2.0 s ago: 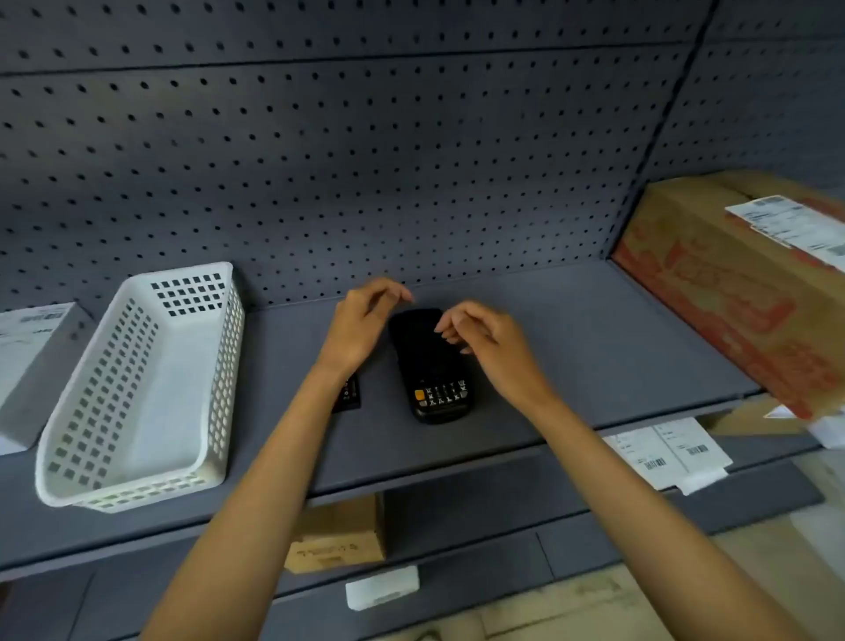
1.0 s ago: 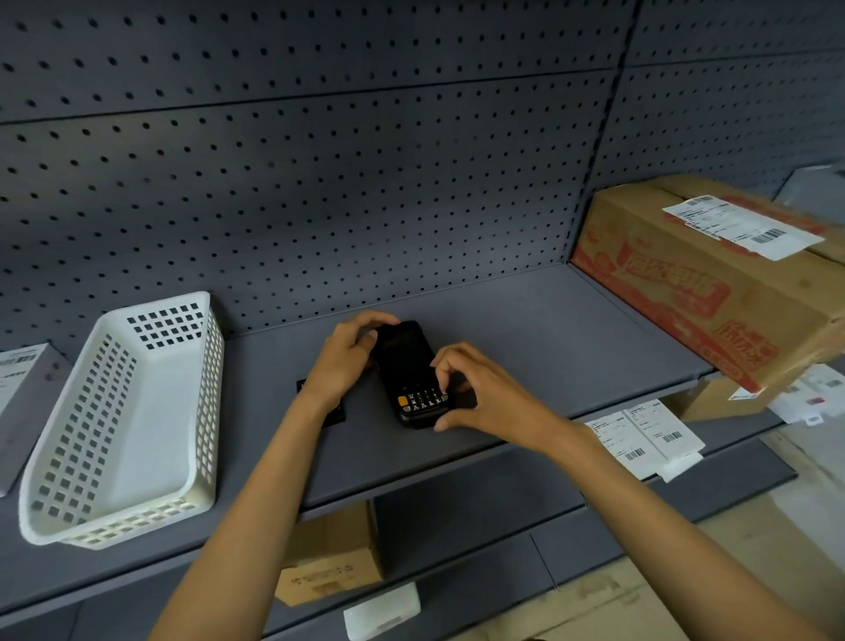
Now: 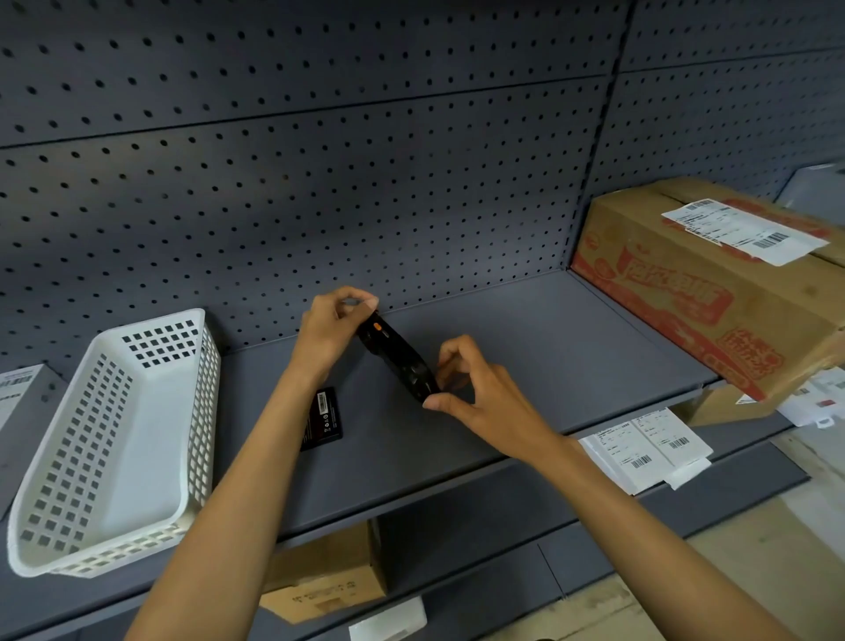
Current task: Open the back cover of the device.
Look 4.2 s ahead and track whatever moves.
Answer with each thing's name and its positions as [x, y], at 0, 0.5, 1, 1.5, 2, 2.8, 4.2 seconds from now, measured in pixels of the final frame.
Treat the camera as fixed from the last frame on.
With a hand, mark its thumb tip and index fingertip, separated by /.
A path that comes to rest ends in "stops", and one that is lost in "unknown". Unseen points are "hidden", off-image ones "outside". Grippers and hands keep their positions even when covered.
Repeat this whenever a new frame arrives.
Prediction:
black handheld scanner: [397, 357] [400, 360] [407, 377] [415, 379] stops
black back cover: hidden [404, 362] [411, 385] [418, 387] stops
left hand: [374, 300]/[377, 304] [391, 292]/[389, 314] [426, 312]/[409, 321] [418, 324]/[418, 327] [390, 344]/[400, 329] [402, 383]/[376, 331] [401, 384]/[375, 331]
right hand: [422, 402]/[438, 365] [424, 390]/[428, 338] [414, 421]/[437, 366] [424, 425]/[440, 363] [428, 369]/[433, 364] [386, 358]/[393, 335] [387, 354]/[388, 335]

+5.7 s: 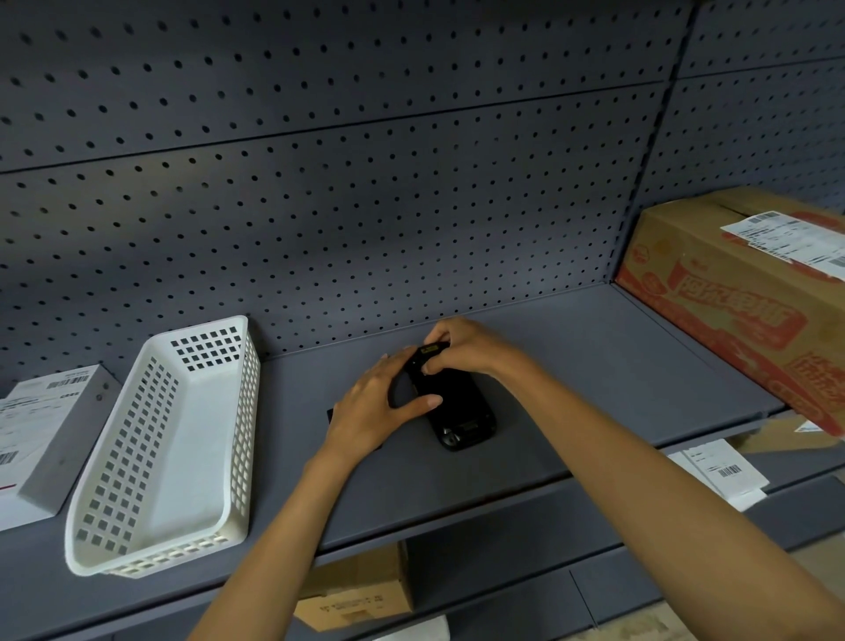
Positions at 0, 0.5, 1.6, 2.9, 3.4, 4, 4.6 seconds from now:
left hand: [438, 398]/[412, 342] [437, 396]/[413, 341] [439, 397]/[414, 341] [438, 397]/[412, 341] [437, 397]/[412, 341] [440, 398]/[423, 343] [421, 365]/[440, 367]
right hand: [424, 370]/[425, 346] [417, 362]/[427, 348] [457, 361]/[443, 340] [457, 358]/[442, 338] [455, 361]/[442, 340] [454, 355]/[445, 354] [458, 356]/[445, 363]

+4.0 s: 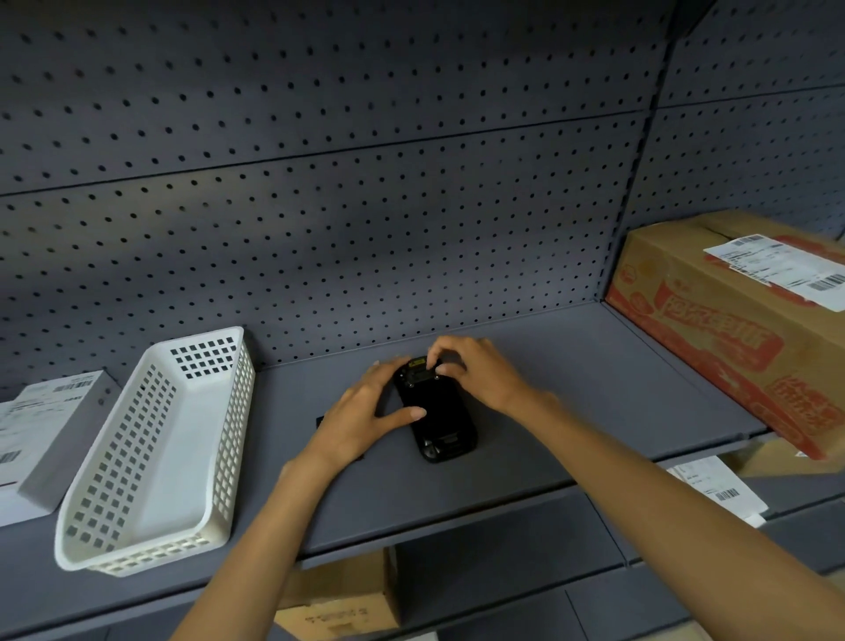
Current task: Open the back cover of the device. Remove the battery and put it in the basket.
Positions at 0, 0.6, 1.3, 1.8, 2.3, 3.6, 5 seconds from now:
black back cover: [440, 416] [439, 414] [445, 395] [515, 380] [544, 394] [538, 389] [538, 389]
left hand: [422, 411]/[410, 357] [406, 378]/[424, 380] [422, 366]/[432, 355] [487, 352]/[494, 342] [516, 372]/[523, 365] [440, 396]/[436, 374] [436, 406]/[417, 383]
right hand: [440, 369]/[431, 368] [443, 370]/[430, 377] [455, 358]/[442, 347] [523, 343]/[514, 325] [546, 389]/[541, 357] [455, 423]/[448, 380] [453, 401]/[444, 376]

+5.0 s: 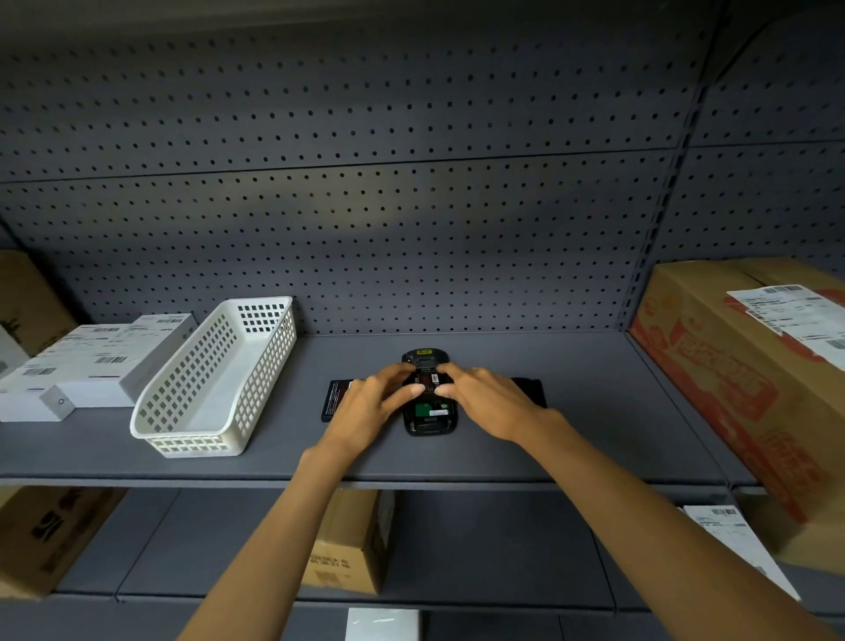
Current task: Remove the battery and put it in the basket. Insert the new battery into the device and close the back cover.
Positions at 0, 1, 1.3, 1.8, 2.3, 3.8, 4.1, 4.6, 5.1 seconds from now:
black battery with red and white label: [429, 383] [425, 368] [394, 353] [269, 321] [203, 340] [223, 393] stops
left hand: [421, 386]/[415, 367] [416, 378]/[404, 356] [391, 372]/[374, 335] [272, 353]/[252, 302] [201, 365]/[185, 315] [215, 360]/[224, 324] [254, 344]/[269, 315] [331, 396]/[326, 351] [345, 427]/[338, 371]
right hand: [439, 386]/[440, 366] [435, 378]/[429, 343] [408, 374]/[409, 317] [290, 346]/[286, 286] [207, 363]/[225, 307] [274, 325]/[248, 325] [315, 331]/[289, 315] [353, 386]/[344, 349] [345, 423]/[346, 370]

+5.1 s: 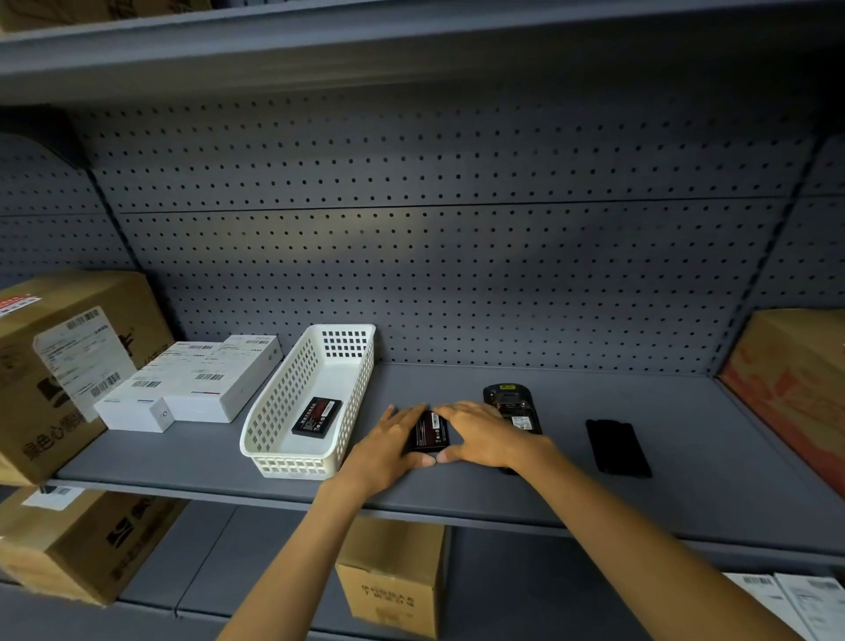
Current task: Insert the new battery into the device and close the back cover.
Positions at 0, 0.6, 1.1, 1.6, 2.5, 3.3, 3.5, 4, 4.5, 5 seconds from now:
black battery with red and white label: [429, 431] [436, 425] [494, 417] [535, 441] [524, 435] stops
left hand: [434, 459]/[424, 401] [435, 448]/[434, 398] [493, 434]/[486, 386] [539, 460]/[528, 410] [525, 443]/[518, 414] [519, 443]/[508, 407] [515, 441]/[506, 409] [512, 438]/[508, 409] [511, 439]/[509, 411] [596, 432]/[587, 400]
right hand: [435, 455]/[432, 401] [444, 443]/[438, 395] [503, 436]/[492, 383] [548, 462]/[530, 407] [535, 445]/[520, 411] [530, 444]/[518, 405] [531, 444]/[519, 407] [528, 440]/[520, 409] [530, 438]/[520, 409] [621, 441]/[613, 400]

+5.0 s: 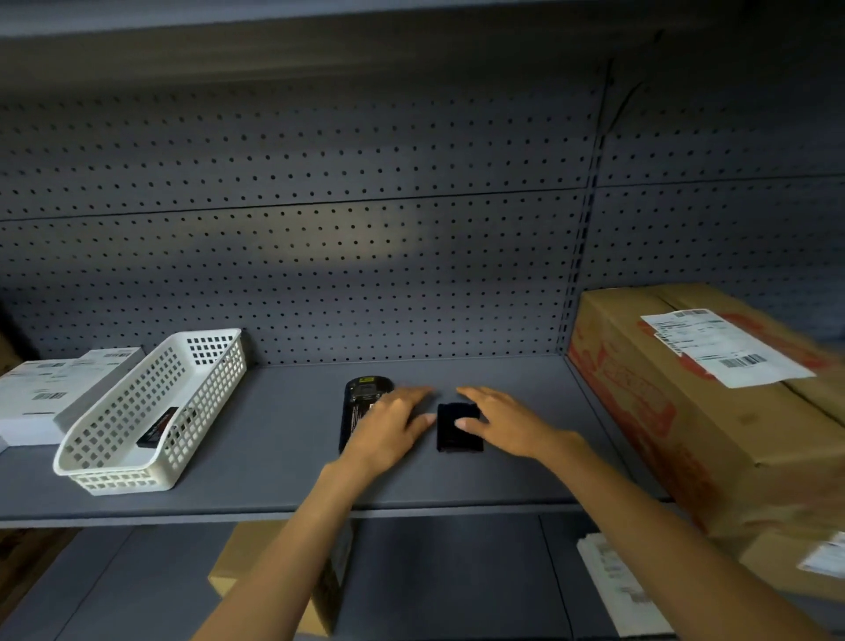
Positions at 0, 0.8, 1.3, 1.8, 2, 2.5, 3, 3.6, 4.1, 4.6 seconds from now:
black back cover: [458, 428] [467, 419] [436, 398] [357, 388] [354, 394] [363, 404] [362, 406] [362, 411] [363, 419] [361, 424]
left hand: [433, 414]/[432, 385] [469, 419]/[467, 385] [438, 392]/[437, 363] [361, 384]/[364, 358] [358, 391]/[360, 366] [376, 400]/[375, 372] [372, 401]/[368, 370] [371, 407]/[367, 373] [372, 411]/[367, 379] [361, 413]/[362, 387]
right hand: [457, 421]/[459, 383] [468, 447]/[472, 387] [436, 426]/[445, 365] [356, 417]/[366, 355] [351, 423]/[365, 361] [369, 432]/[381, 370] [377, 432]/[377, 374] [376, 433]/[376, 377] [374, 429]/[376, 384] [379, 416]/[377, 386]

